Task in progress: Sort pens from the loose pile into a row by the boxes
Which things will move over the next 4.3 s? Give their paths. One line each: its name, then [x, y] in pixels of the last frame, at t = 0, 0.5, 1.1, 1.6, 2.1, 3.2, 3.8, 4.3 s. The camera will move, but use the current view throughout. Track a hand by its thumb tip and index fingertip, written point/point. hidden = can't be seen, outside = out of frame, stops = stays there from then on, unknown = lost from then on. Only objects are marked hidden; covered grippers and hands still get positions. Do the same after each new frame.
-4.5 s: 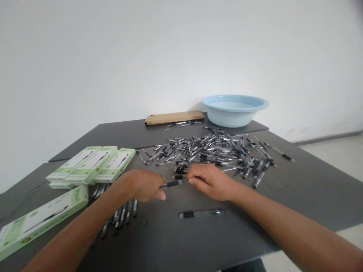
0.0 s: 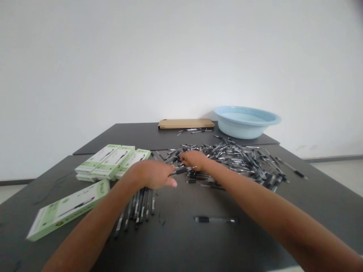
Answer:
small silver pen tip: hidden hidden hidden [196, 157] [199, 165] [196, 170] stops
left hand: [173, 184]/[171, 174] [174, 186]/[173, 174] [175, 187]/[174, 174] [174, 186]/[175, 174] [174, 186]/[177, 177] [174, 189]/[177, 180] stops
right hand: [183, 161]/[183, 161] [182, 165]/[181, 165] [182, 166]/[181, 164] [196, 155]/[197, 155] [200, 164]/[199, 163] [196, 173]/[196, 171] [197, 175]/[196, 173] [194, 184]/[192, 167]

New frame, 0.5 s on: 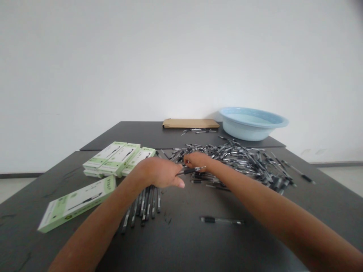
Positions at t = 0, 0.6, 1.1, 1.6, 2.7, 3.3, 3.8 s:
small silver pen tip: hidden hidden [203, 156] [208, 165] [204, 170] stops
left hand: [182, 185]/[180, 173] [183, 185]/[181, 173] [182, 184]/[182, 173] [182, 185]/[184, 176] [182, 188]/[184, 179] stops
right hand: [188, 165]/[186, 164] [187, 166]/[186, 163] [204, 155]/[204, 155] [210, 164]/[208, 162] [204, 172]/[204, 171] [205, 174]/[204, 173] [203, 184]/[200, 166]

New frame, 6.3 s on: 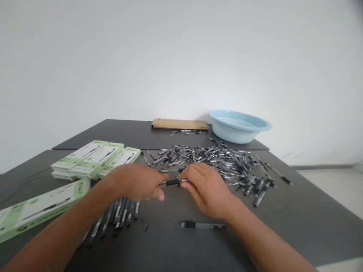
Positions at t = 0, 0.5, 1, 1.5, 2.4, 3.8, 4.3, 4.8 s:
clear pen with black grip: [171, 182] [171, 183] [167, 185] [163, 185] [167, 185] [172, 190] stops
right hand: [182, 186]/[182, 184] [182, 188]/[182, 187] [193, 168]/[184, 169] [177, 189]/[177, 185] [214, 150]/[212, 151] [215, 159]/[211, 159] [205, 156]/[205, 156] [205, 157]/[204, 156]

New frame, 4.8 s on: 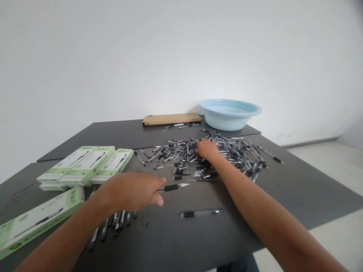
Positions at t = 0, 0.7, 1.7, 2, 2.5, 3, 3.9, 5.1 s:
clear pen with black grip: [169, 187] hidden [163, 170] [164, 170] [164, 170] [164, 171] [165, 173] [167, 177]
right hand: [199, 148]/[199, 148] [201, 138]/[199, 138] [181, 162]/[183, 163] [182, 163]/[181, 161] [180, 167]/[180, 163] [181, 162]/[182, 162] [210, 149]/[205, 149] [204, 148]/[202, 149]

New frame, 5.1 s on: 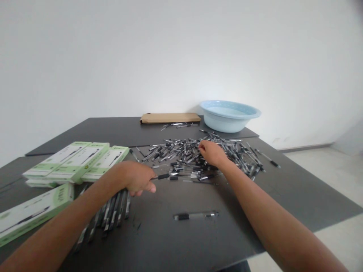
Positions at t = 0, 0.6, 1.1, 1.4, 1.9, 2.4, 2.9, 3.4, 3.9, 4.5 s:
clear pen with black grip: [162, 177] [162, 179] [164, 180] [162, 176] [157, 169] [158, 169] [159, 170] [161, 173] [161, 171] [158, 174]
clear pen cap: hidden hidden hidden [192, 142] [181, 155] [180, 161] [177, 164] [174, 169] [173, 168] [171, 170]
left hand: [154, 189]/[147, 193] [155, 193]/[144, 197] [156, 195]/[146, 200] [153, 190]/[146, 194] [150, 183]/[142, 191] [151, 183]/[143, 190] [153, 185]/[149, 186] [154, 187]/[155, 182] [152, 185]/[157, 172] [146, 188]/[155, 170]
right hand: [202, 149]/[199, 150] [188, 155]/[185, 153] [192, 152]/[186, 143] [191, 143]/[191, 143] [185, 154]/[182, 155] [182, 159]/[184, 161] [179, 164]/[181, 165] [174, 172]/[177, 171] [173, 170]/[174, 173] [171, 174]/[172, 174]

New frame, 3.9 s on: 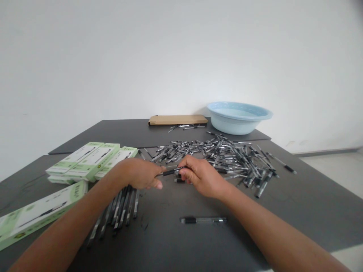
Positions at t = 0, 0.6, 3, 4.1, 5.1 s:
clear pen with black grip: [168, 172] [165, 175] [169, 179] [139, 156] [139, 156]
left hand: [159, 186]/[165, 173] [154, 188]/[162, 171] [167, 194]/[168, 162] [158, 196]/[165, 164] [161, 190]/[165, 166]
right hand: [180, 172]/[181, 174] [178, 176]/[179, 176] [170, 163]/[168, 171] [152, 168]/[157, 170] [176, 162]/[176, 160]

